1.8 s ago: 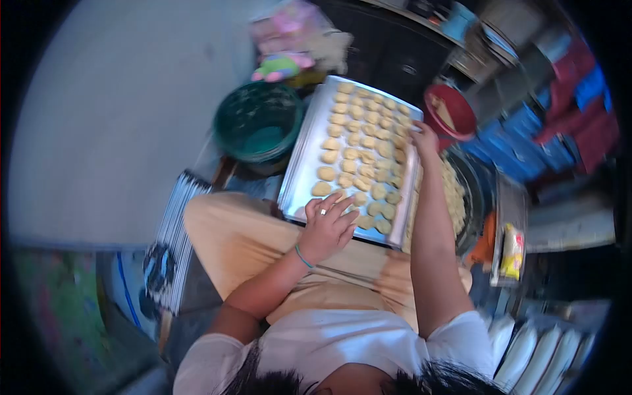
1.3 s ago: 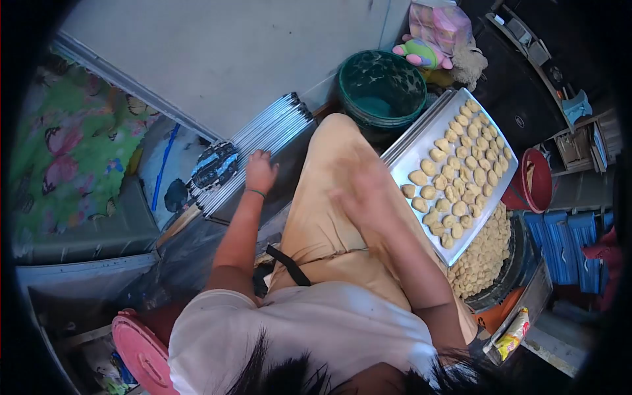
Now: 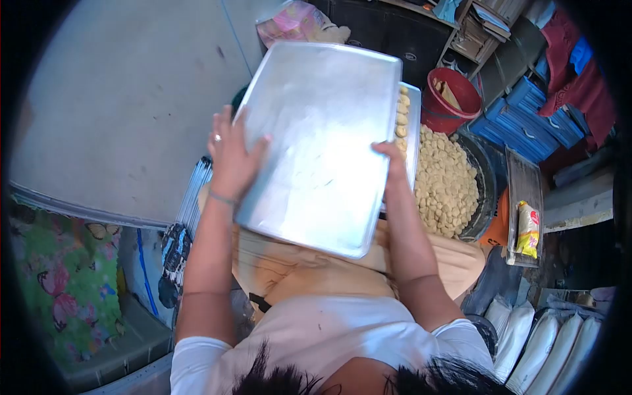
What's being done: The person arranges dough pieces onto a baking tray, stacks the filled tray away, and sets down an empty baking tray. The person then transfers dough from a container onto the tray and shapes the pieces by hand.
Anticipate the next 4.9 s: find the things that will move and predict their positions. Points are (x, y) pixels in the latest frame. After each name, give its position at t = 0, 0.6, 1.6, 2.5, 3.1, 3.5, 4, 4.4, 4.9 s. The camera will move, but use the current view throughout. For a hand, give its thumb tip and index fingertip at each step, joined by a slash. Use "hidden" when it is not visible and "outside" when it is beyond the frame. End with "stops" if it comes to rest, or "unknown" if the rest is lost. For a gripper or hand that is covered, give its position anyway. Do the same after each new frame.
metal baking tray: (318, 148) (360, 141) (365, 136) stops
left hand: (259, 136)/(235, 107) (304, 150)/(302, 141) (301, 146)/(304, 145) (305, 144)/(305, 145) stops
right hand: (372, 147)/(358, 140) (408, 141)/(414, 136) (347, 108)/(363, 93) stops

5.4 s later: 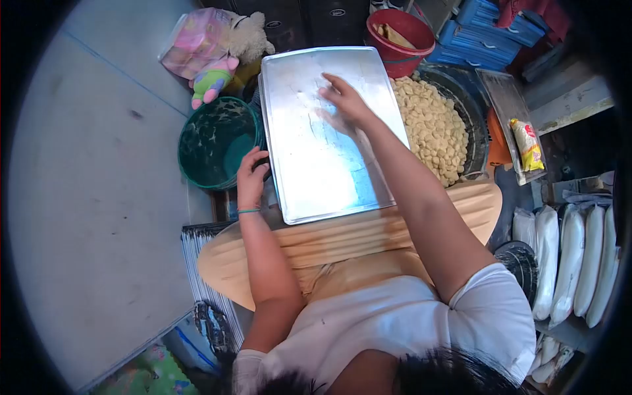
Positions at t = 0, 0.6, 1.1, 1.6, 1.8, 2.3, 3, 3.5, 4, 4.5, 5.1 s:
handful of dough pieces: hidden hidden hidden (419, 152) (415, 150) (418, 160) (437, 108) (340, 119) (335, 126) (340, 129) (340, 129)
dough piece: hidden hidden hidden hidden hidden hidden hidden hidden (339, 198) (338, 192) (315, 112)
left hand: (268, 167)/(267, 157) (410, 129)/(408, 117) (410, 115)/(403, 113) (416, 145)/(403, 144) (431, 136)/(416, 127) (414, 169)/(415, 142) (434, 114)/(432, 102) (341, 134)/(325, 107) (323, 131)/(311, 113) (328, 203)/(323, 188) (280, 62)/(279, 52)
right hand: (320, 91)/(323, 78) (409, 163)/(423, 150) (423, 130)/(437, 124) (428, 140)/(441, 137) (416, 151)/(415, 142) (421, 170)/(424, 146) (438, 120)/(440, 102) (352, 135)/(347, 101) (350, 138)/(344, 100) (344, 202)/(332, 185) (302, 62)/(296, 47)

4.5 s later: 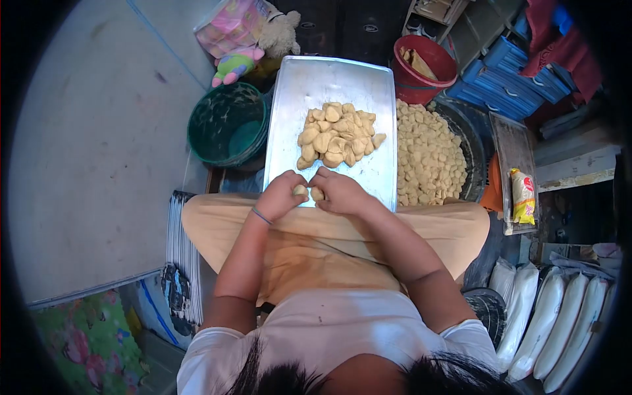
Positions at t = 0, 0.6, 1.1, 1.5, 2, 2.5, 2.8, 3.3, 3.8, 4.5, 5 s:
dough piece: (300, 191) hidden hidden hidden (300, 64) stops
dough piece: (317, 194) (317, 115) (317, 65) stops
dough piece: hidden hidden hidden (336, 66) (357, 65) (367, 68) stops
left hand: (305, 201)/(304, 186) (298, 64)/(299, 54) (298, 73)/(302, 64) (308, 75)/(311, 60) (330, 74)/(337, 67) (348, 72)/(350, 65) (337, 66)/(341, 54) (305, 89)/(304, 77) (330, 95)/(328, 83) (328, 81)/(331, 70) (317, 70)/(319, 61)
right hand: (319, 203)/(312, 186) (317, 68)/(316, 53) (325, 103)/(322, 98) (332, 71)/(337, 65) (357, 67)/(361, 64) (367, 73)/(373, 68) (375, 88)/(381, 75) (345, 95)/(350, 86) (345, 81)/(350, 74) (349, 85)/(347, 76) (353, 70)/(356, 61)

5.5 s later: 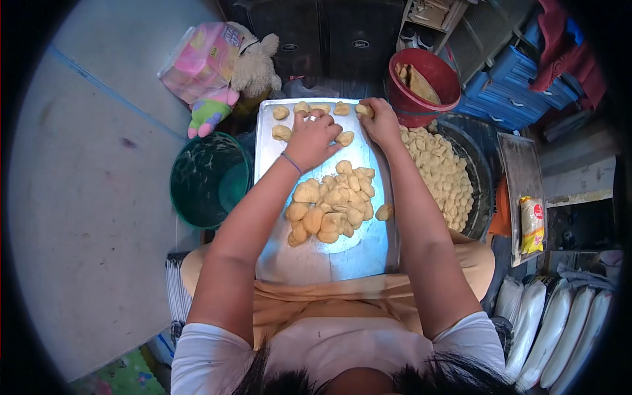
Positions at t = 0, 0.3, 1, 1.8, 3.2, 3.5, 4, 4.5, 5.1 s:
left hand: (338, 149)/(337, 133) (323, 133)/(321, 114) (300, 136)/(301, 121) (335, 132)/(340, 117) (279, 148)/(279, 138) (297, 162)/(298, 147) (321, 148)/(318, 140) (324, 142)/(322, 138) (346, 173)/(347, 160)
right hand: (360, 117)/(362, 103) (354, 133)/(354, 113) (339, 138)/(344, 120) (356, 132)/(372, 122) (284, 187)/(283, 171) (320, 147)/(322, 131) (347, 137)/(352, 125) (352, 140)/(352, 133) (364, 158)/(366, 146)

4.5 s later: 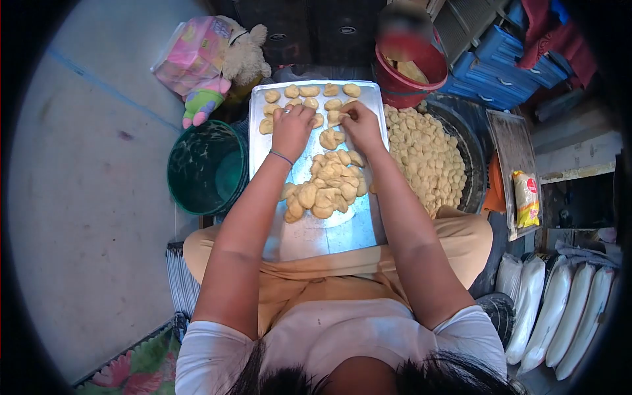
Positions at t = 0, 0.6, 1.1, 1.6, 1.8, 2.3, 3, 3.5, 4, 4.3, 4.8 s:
left hand: (314, 121)/(313, 117) (337, 149)/(337, 137) (313, 128)/(316, 118) (335, 129)/(337, 119) (338, 121)/(338, 113) (330, 107)/(331, 100) (298, 135)/(293, 121) (270, 128)/(263, 114) (273, 127)/(267, 114) (300, 167)/(297, 156) (270, 144)/(266, 137)
right hand: (341, 118)/(341, 112) (354, 133)/(356, 122) (353, 129)/(357, 113) (350, 112)/(360, 102) (356, 116)/(367, 105) (357, 110)/(363, 103) (340, 121)/(341, 109) (344, 134)/(352, 123) (336, 155)/(340, 145) (309, 151)/(308, 139) (337, 140)/(341, 141)

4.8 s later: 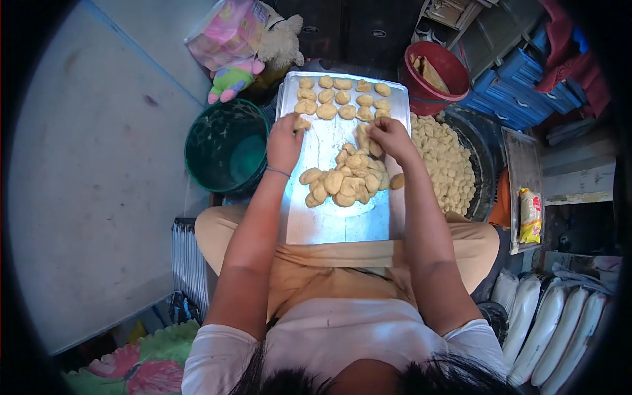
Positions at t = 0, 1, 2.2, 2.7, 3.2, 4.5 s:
left hand: (301, 128)/(299, 120) (323, 131)/(327, 121) (357, 146)/(355, 132) (307, 201)/(310, 183) (304, 143)/(303, 126) (366, 152)/(369, 147)
right hand: (366, 133)/(369, 135) (359, 144)/(360, 143) (378, 166)/(378, 162) (324, 144)/(320, 136) (346, 147)/(347, 137) (386, 153)/(388, 146)

